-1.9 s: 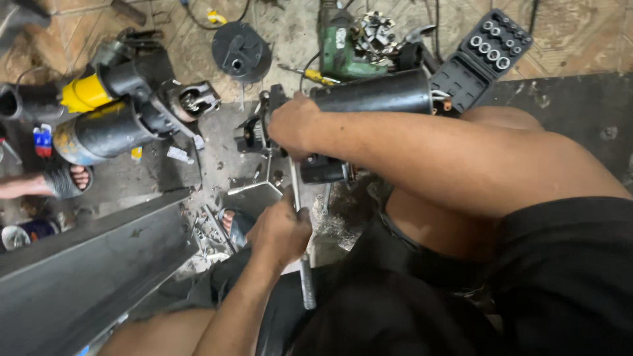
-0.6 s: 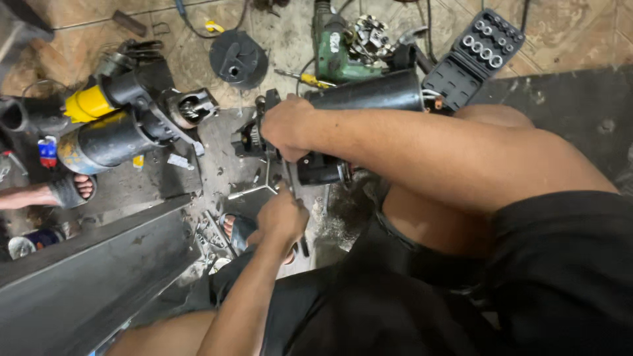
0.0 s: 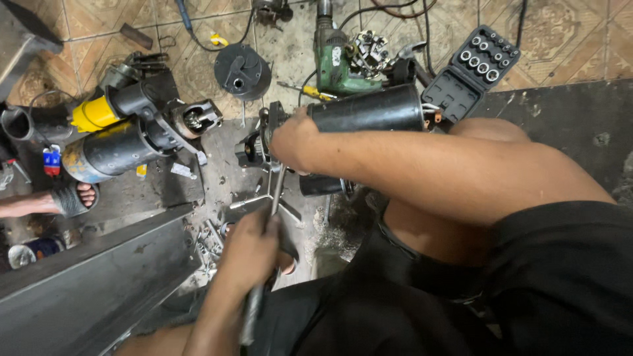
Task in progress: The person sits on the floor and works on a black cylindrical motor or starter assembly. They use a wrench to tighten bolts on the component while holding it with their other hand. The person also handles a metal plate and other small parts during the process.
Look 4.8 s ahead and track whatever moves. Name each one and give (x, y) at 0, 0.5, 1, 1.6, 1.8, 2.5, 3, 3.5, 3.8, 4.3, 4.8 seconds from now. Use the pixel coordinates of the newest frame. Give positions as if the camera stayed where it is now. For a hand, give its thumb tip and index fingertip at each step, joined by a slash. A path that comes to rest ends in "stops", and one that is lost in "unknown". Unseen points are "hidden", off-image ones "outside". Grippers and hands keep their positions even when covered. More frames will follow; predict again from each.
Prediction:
long steel socket wrench: (267, 237) (218, 247) (277, 241) (290, 236) (298, 230) (284, 214) (305, 228) (308, 201) (313, 212) (295, 195) (277, 229)
left hand: (279, 218)/(287, 220) (217, 225)/(222, 216) (275, 223)/(284, 220) (292, 211)/(293, 211) (302, 208)/(302, 207) (294, 194)/(293, 203) (319, 242)/(312, 211) (315, 209)/(305, 200) (311, 200)/(309, 214) (299, 202)/(298, 201) (283, 253)/(290, 264)
right hand: (304, 164)/(298, 146) (298, 159)/(300, 154) (309, 153)/(303, 150) (306, 148)/(303, 146) (304, 146)/(303, 147) (309, 149)/(306, 150) (303, 147)/(294, 152) (303, 156)/(300, 157) (307, 150)/(301, 152) (307, 150)/(304, 150) (321, 141)/(318, 142)

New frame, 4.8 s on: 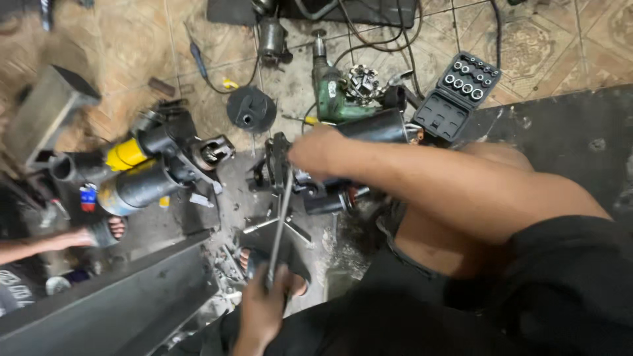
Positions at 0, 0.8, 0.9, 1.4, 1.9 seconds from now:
long steel socket wrench: (277, 242) (298, 256) (298, 254) (303, 246) (312, 235)
left hand: (282, 264)/(290, 274) (305, 271)/(309, 265) (306, 271)/(306, 261) (321, 281)/(317, 264) (330, 254)/(324, 257)
right hand: (312, 162)/(310, 163) (296, 187)/(287, 171) (297, 193)/(285, 167) (305, 173)/(303, 171) (296, 176)/(293, 176)

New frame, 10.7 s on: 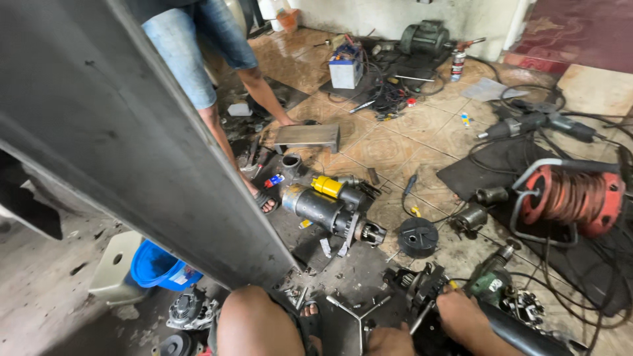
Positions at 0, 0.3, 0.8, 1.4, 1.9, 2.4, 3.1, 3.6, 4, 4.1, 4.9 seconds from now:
long steel socket wrench: (411, 331) (426, 327) (412, 333) (418, 328) (417, 339) (411, 330) (421, 341) (416, 344) (413, 334) stops
left hand: (405, 322)/(389, 339) (425, 351)/(422, 350) (407, 324)/(399, 346) outside/(414, 351) outside outside/(403, 328) (425, 341)/(424, 342) (421, 347)/(430, 346) (404, 345)/(407, 332) (402, 345)/(408, 322) (436, 331)/(424, 329)

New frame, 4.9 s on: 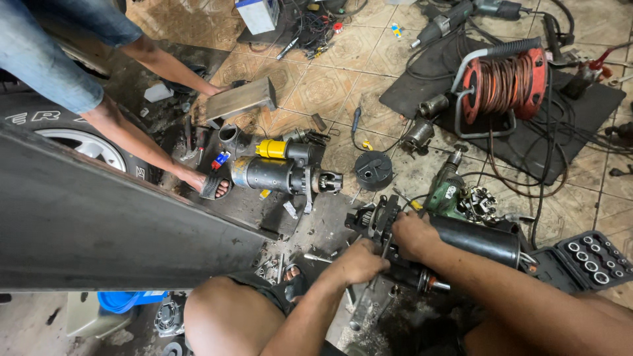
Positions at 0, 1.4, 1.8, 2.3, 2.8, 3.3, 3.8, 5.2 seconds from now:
long steel socket wrench: (373, 279) (377, 279) (384, 273) (382, 269) (383, 274) (390, 271) (382, 269) (386, 262)
left hand: (391, 270)/(383, 269) (392, 271)/(391, 258) (382, 291)/(383, 252) (387, 300)/(376, 251) (391, 268)/(388, 263) (392, 298)/(386, 255) (395, 298)/(378, 262) (383, 258)/(373, 272)

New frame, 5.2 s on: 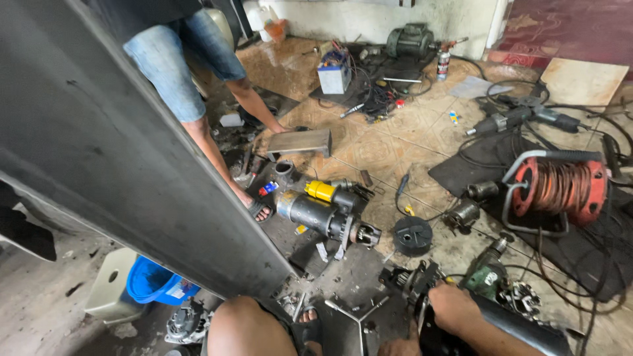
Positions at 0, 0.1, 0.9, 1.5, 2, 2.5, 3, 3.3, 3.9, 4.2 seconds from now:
left hand: (417, 321)/(402, 335) (434, 344)/(417, 316) (418, 317)/(403, 336) (420, 333)/(418, 324) (411, 322)/(408, 342) (416, 333)/(413, 326) (426, 351)/(420, 342) (411, 316)/(397, 315) (432, 351)/(422, 345) (427, 338)/(419, 338)

